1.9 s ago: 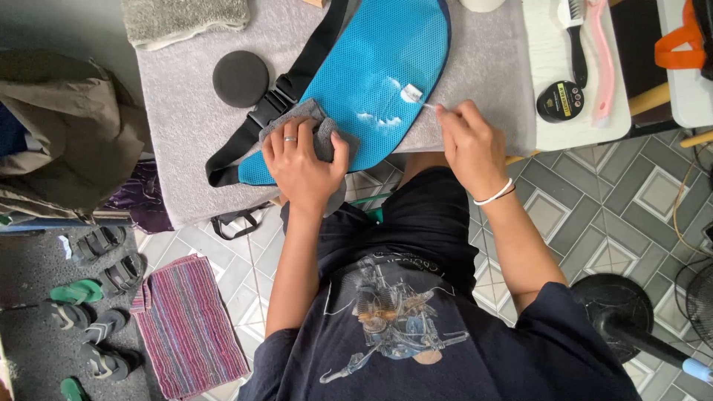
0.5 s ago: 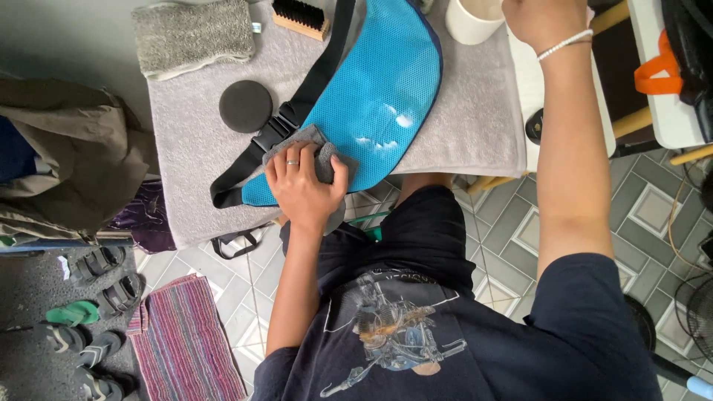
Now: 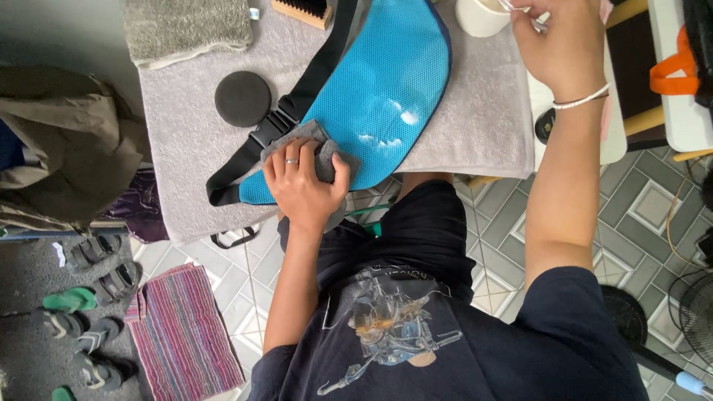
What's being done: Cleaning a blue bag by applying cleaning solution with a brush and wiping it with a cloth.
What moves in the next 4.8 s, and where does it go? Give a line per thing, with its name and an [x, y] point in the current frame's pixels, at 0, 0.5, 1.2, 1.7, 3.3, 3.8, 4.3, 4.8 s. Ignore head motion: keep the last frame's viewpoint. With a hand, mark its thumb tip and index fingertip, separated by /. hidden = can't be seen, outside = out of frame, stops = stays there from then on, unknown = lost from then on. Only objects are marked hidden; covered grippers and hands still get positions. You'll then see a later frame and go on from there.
clear toothbrush with white bristles: [517, 11] [480, 60] [431, 124] [438, 112] [416, 96] stops
right hand: [523, 17]/[514, 3] [536, 2]/outside [446, 135]/[436, 122] [452, 124]/[444, 120] [430, 105]/[422, 95] unknown

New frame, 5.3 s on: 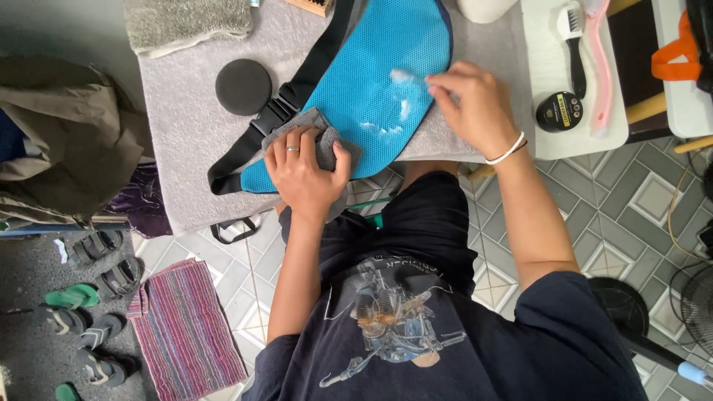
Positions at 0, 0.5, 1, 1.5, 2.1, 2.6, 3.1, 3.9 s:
clear toothbrush with white bristles: [420, 79] [421, 76] [414, 78] [418, 83] [437, 75] hidden hidden [441, 89]
right hand: [434, 88]/[426, 80] [433, 84]/[426, 76] [428, 86]/[420, 80] [429, 91]/[422, 83] [445, 90]/[436, 86] outside/[563, 3] [515, 2]/[509, 3] [455, 103]/[445, 97]

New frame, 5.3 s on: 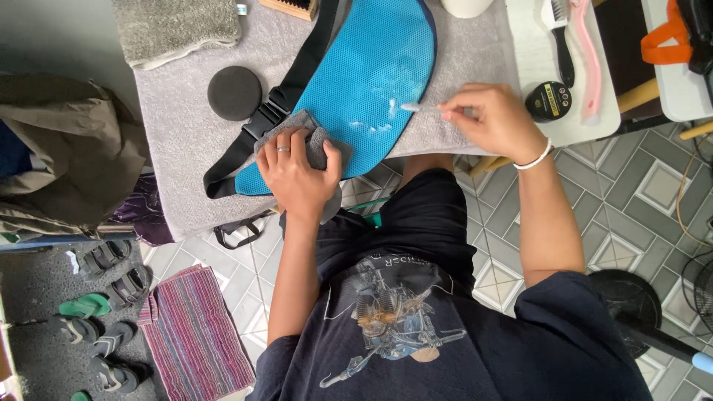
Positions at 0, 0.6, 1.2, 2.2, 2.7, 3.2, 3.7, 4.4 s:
clear toothbrush with white bristles: [432, 108] [437, 80] [442, 49] [448, 80] [452, 72] [445, 82] [441, 84] [439, 76]
right hand: [450, 109]/[444, 103] outside [458, 64]/[450, 55] [458, 95]/[453, 86] [462, 87]/[458, 81] [455, 96]/[451, 90] [451, 99]/[447, 93] [445, 93]/[441, 89]

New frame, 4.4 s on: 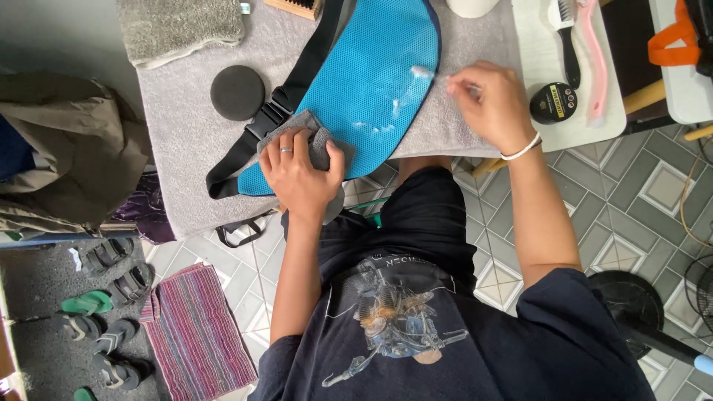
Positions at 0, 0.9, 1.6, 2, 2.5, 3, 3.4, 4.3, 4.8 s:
clear toothbrush with white bristles: [441, 76] [433, 71] [423, 69] [423, 65] outside outside [410, 69] [411, 65] [422, 55]
right hand: [447, 93]/[443, 89] [440, 87]/[437, 89] [435, 80]/[431, 73] [433, 75]/[429, 71] outside outside [429, 73]/[419, 72] [426, 67]/[418, 59] [434, 63]/[428, 59]

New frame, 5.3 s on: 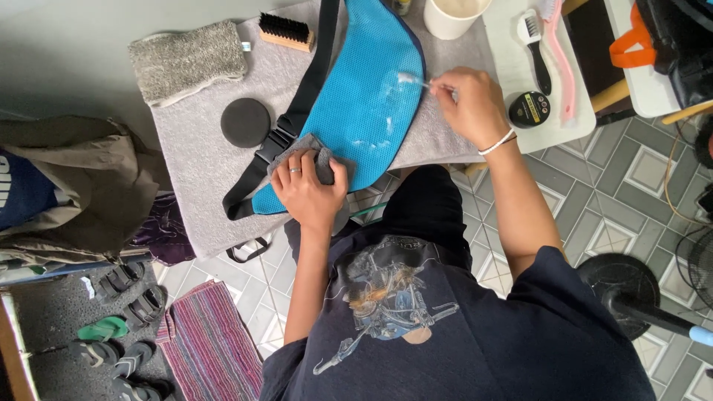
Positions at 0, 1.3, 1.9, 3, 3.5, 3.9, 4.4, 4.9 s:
clear toothbrush with white bristles: [424, 84] [427, 101] [422, 117] outside [437, 68] [433, 97] [435, 86] [432, 79]
right hand: [436, 93]/[430, 98] [438, 114]/[430, 119] [431, 126]/[426, 132] outside [452, 83]/[445, 73] [443, 110]/[436, 103] [441, 98]/[436, 94] [439, 91]/[434, 87]

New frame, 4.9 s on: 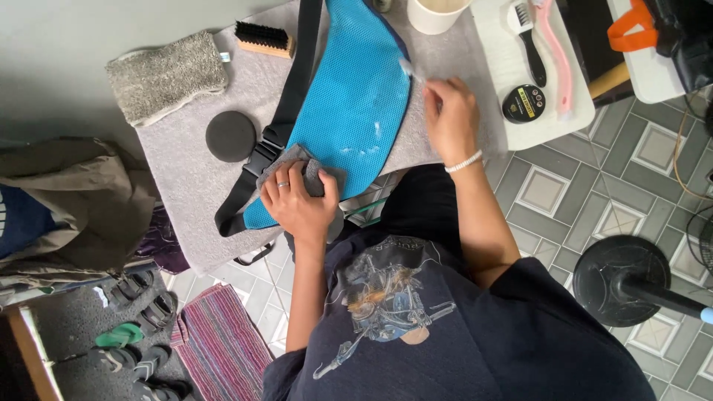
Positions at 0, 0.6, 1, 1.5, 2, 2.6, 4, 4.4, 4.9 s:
clear toothbrush with white bristles: [419, 77] [418, 67] [421, 91] [420, 85] [417, 84] [414, 107] [367, 136] outside outside
right hand: [427, 89]/[422, 85] [426, 83]/[423, 79] [429, 103]/[424, 97] [428, 98]/[422, 93] [426, 96]/[419, 93] [421, 117]/[418, 112] [378, 147]/[369, 145] outside/[490, 6] outside

